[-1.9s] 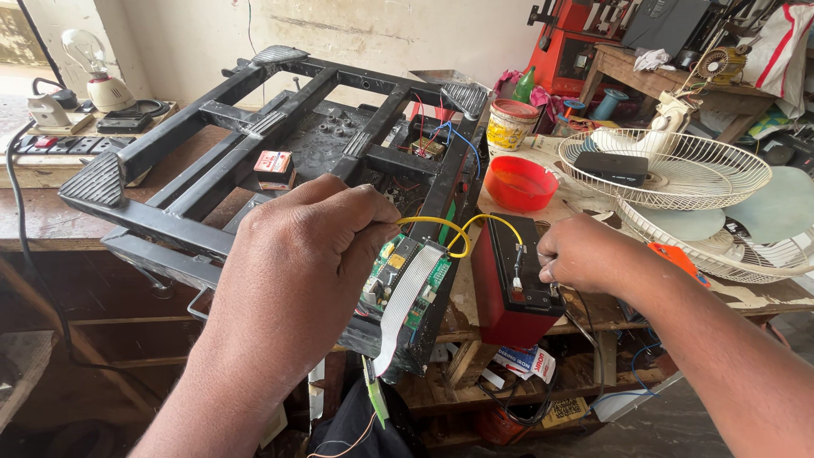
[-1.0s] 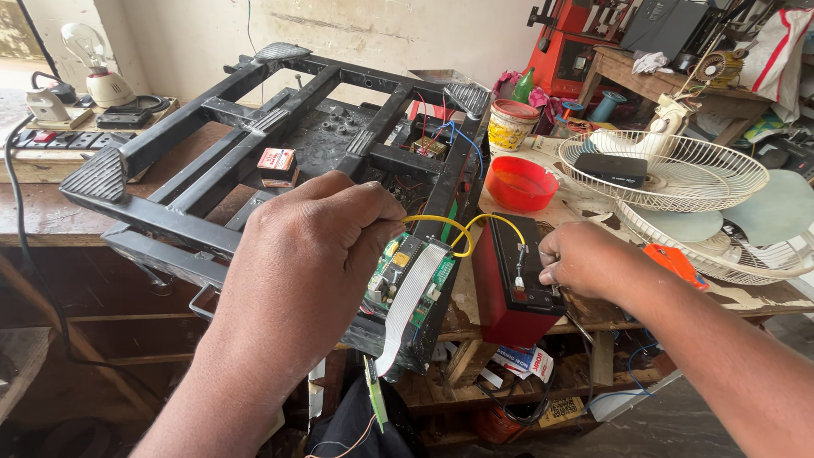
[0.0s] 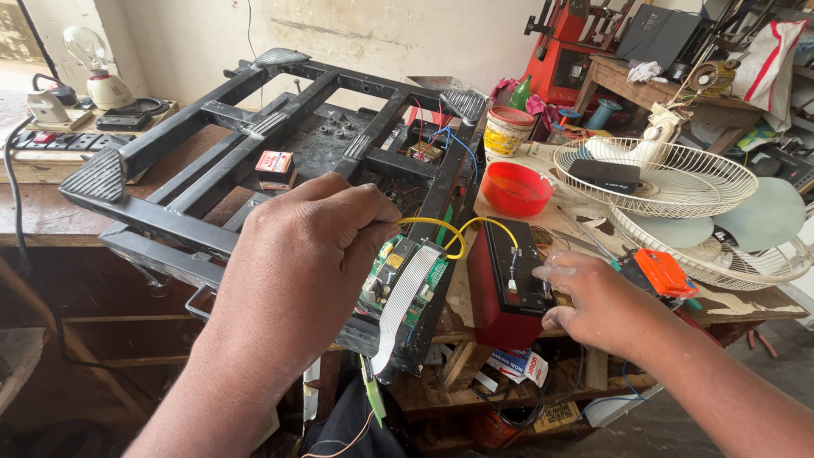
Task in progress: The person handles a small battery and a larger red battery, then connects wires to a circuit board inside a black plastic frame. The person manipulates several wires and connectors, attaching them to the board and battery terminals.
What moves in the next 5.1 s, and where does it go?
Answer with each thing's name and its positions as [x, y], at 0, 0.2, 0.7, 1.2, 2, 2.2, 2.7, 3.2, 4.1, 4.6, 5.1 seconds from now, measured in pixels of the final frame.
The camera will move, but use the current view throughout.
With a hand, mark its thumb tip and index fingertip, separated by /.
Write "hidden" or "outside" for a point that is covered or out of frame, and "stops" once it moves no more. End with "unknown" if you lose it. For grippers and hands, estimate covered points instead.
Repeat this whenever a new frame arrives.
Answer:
yellow wire: [459, 233] [461, 233] [457, 239] [455, 242] [464, 253] [459, 272] [459, 272] [459, 272] [459, 272] [460, 284] [471, 266]
black wire: [580, 369] [581, 370] [583, 370] [584, 375] [614, 392] [619, 379] [624, 352] [612, 349] [610, 321] [586, 332] [606, 270]
left hand: [388, 226]/[387, 219] [392, 227]/[390, 223] [394, 232]/[393, 226] [393, 230]/[393, 226] [405, 268]/[393, 230] [514, 286]/[495, 232] [537, 337]/[551, 282] [542, 324]/[553, 289] [563, 349]/[586, 281] [375, 306]/[359, 291] [418, 274]/[399, 270]
right hand: [538, 323]/[532, 269] [540, 327]/[537, 276] [541, 323]/[534, 276] [548, 326]/[536, 263] [560, 287]/[545, 275] [560, 281]/[550, 270] [557, 269]/[555, 268] [552, 275]/[557, 276] [595, 345]/[603, 348] [545, 393]/[554, 387] [599, 388]/[600, 381]

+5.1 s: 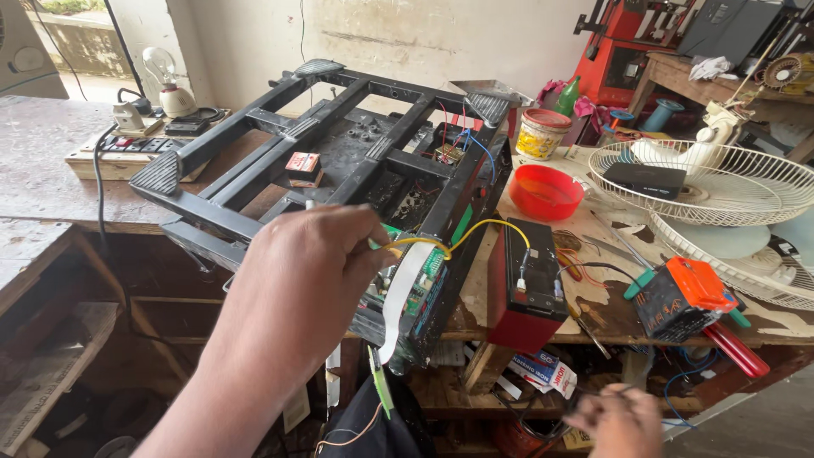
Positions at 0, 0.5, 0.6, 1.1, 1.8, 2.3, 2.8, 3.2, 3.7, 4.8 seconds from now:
yellow wire: [449, 252] [431, 238] [427, 247] [436, 245] [442, 241] [450, 240] [439, 245] [433, 242] [436, 235] [440, 241]
black wire: [623, 272] [620, 226] [597, 238] [528, 276] [556, 222] [561, 186] [546, 192] [542, 187] [529, 197] [561, 206]
white ribbon cable: [398, 293] [398, 293] [398, 293] [398, 293] [438, 290] [446, 252] [411, 253] [423, 255] [397, 241] [422, 290]
small green digit display board: [382, 385] [382, 385] [382, 385] [382, 385] [446, 402] [478, 355] [434, 352] [452, 337] [432, 361] [443, 360]
left hand: [383, 250]/[369, 247] [342, 225]/[349, 205] [347, 233]/[349, 210] [358, 261]/[367, 221] [368, 276]/[347, 268] [408, 289]/[369, 289] [392, 273]/[359, 264] [403, 295]/[366, 260] [418, 254]/[378, 271] [387, 249]/[368, 271]
right hand: [609, 394]/[612, 387] [725, 339]/[702, 334] [720, 343]/[701, 334] [407, 359]/[419, 340] [440, 316]/[437, 322] [481, 267]/[486, 267] [428, 275]/[435, 276] [443, 273]/[443, 273] [426, 277]/[443, 275] [435, 324]/[462, 326]

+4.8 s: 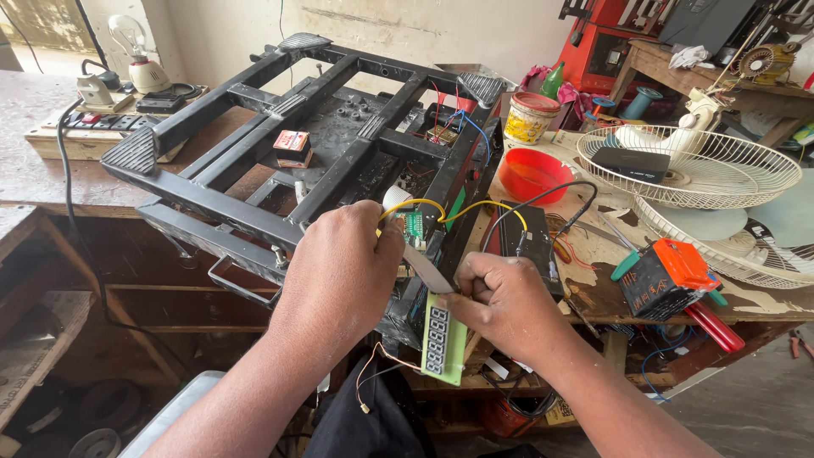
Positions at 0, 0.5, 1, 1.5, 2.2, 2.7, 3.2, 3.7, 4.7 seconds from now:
black wire: [566, 184] [587, 199] [586, 221] [584, 191] [592, 177] [576, 177] [587, 158] [584, 154] [575, 157]
white ribbon cable: [425, 270] [440, 255] [442, 254] [441, 253] [457, 246] [454, 250] [455, 222] [456, 222] [459, 230]
small green digit display board: [441, 340] [459, 297] [460, 293] [469, 272] [472, 271] [456, 278] [482, 311] [479, 279] [468, 275]
left hand: [396, 227]/[375, 250] [427, 250]/[386, 250] [427, 252]/[394, 245] [425, 256]/[394, 237] [400, 256]/[399, 235] [408, 265]/[409, 225] [404, 259]/[406, 227] [407, 261]/[409, 223] [412, 265]/[399, 215]
right hand: [440, 303]/[466, 305] [467, 272]/[489, 270] [468, 269]/[481, 255] [480, 261]/[487, 263] [500, 241]/[492, 239] [467, 266]/[472, 245] [489, 212]/[494, 215] [494, 209]/[493, 209] [480, 246]/[482, 237]

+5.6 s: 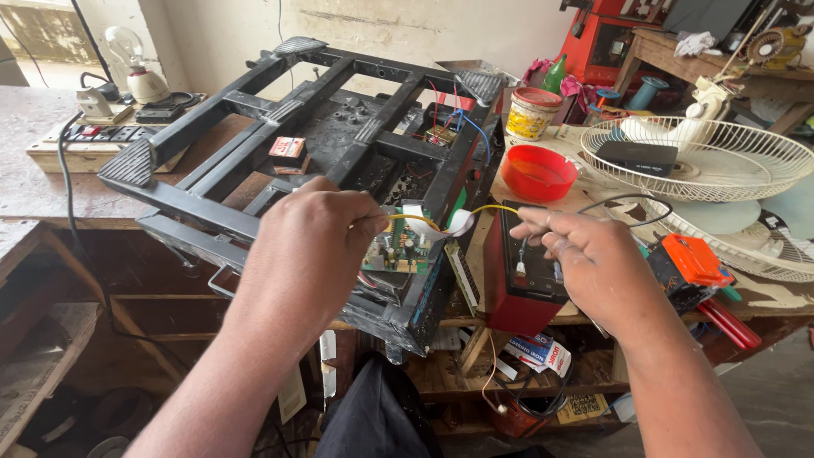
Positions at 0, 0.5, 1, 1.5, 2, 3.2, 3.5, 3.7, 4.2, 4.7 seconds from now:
yellow wire: [445, 230] [481, 213] [492, 196] [491, 199] [490, 191] [505, 181] stops
black wire: [633, 196] [645, 218] [639, 220] [640, 261] [641, 283] [642, 292] [631, 302] [629, 305] [632, 303] [639, 297]
left hand: [375, 224]/[378, 215] [409, 223]/[397, 219] [432, 230]/[459, 225] [406, 234]/[461, 210] [434, 228]/[444, 222] [446, 209]/[445, 208] [451, 214]/[446, 210] [450, 214]/[449, 211] [443, 214]/[440, 213] [441, 219]/[440, 214]
right hand: [556, 244]/[524, 209] [595, 221]/[590, 204] [542, 260]/[540, 257] [481, 269]/[469, 256] [472, 293]/[455, 277] [464, 314]/[457, 305] [454, 342]/[443, 332] [450, 343]/[440, 333] [453, 338]/[444, 332] [466, 317]/[456, 309]

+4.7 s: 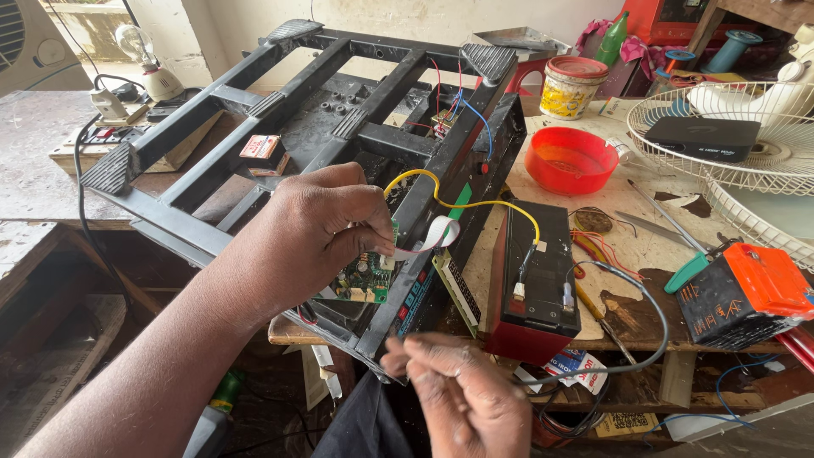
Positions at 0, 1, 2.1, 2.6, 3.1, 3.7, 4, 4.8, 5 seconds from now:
black wire: [655, 355] [651, 357] [629, 347] [632, 346] [630, 344] [631, 343] [631, 340] [628, 340] [645, 346]
right hand: [422, 362]/[410, 350] [430, 342]/[416, 306] [414, 315]/[399, 281] [416, 312]/[401, 279] [416, 313]/[399, 279] [417, 311]/[398, 280] [415, 312]/[397, 282] [415, 317]/[396, 284] [433, 320]/[418, 282]

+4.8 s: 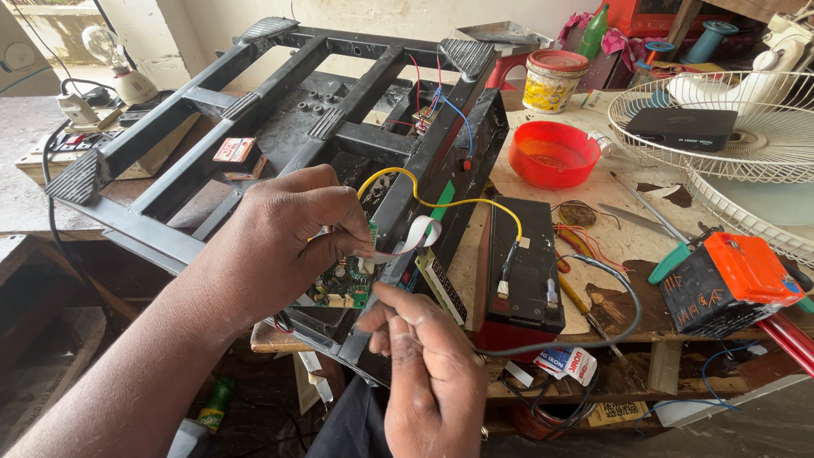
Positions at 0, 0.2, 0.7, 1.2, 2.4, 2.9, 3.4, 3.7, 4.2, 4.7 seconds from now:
black wire: [618, 338] [635, 344] [638, 347] [642, 327] [631, 325] [631, 322] stops
right hand: [401, 324]/[380, 290] [419, 326]/[403, 287] [425, 323]/[410, 289] [421, 301]/[400, 278] [410, 295]/[388, 272] stops

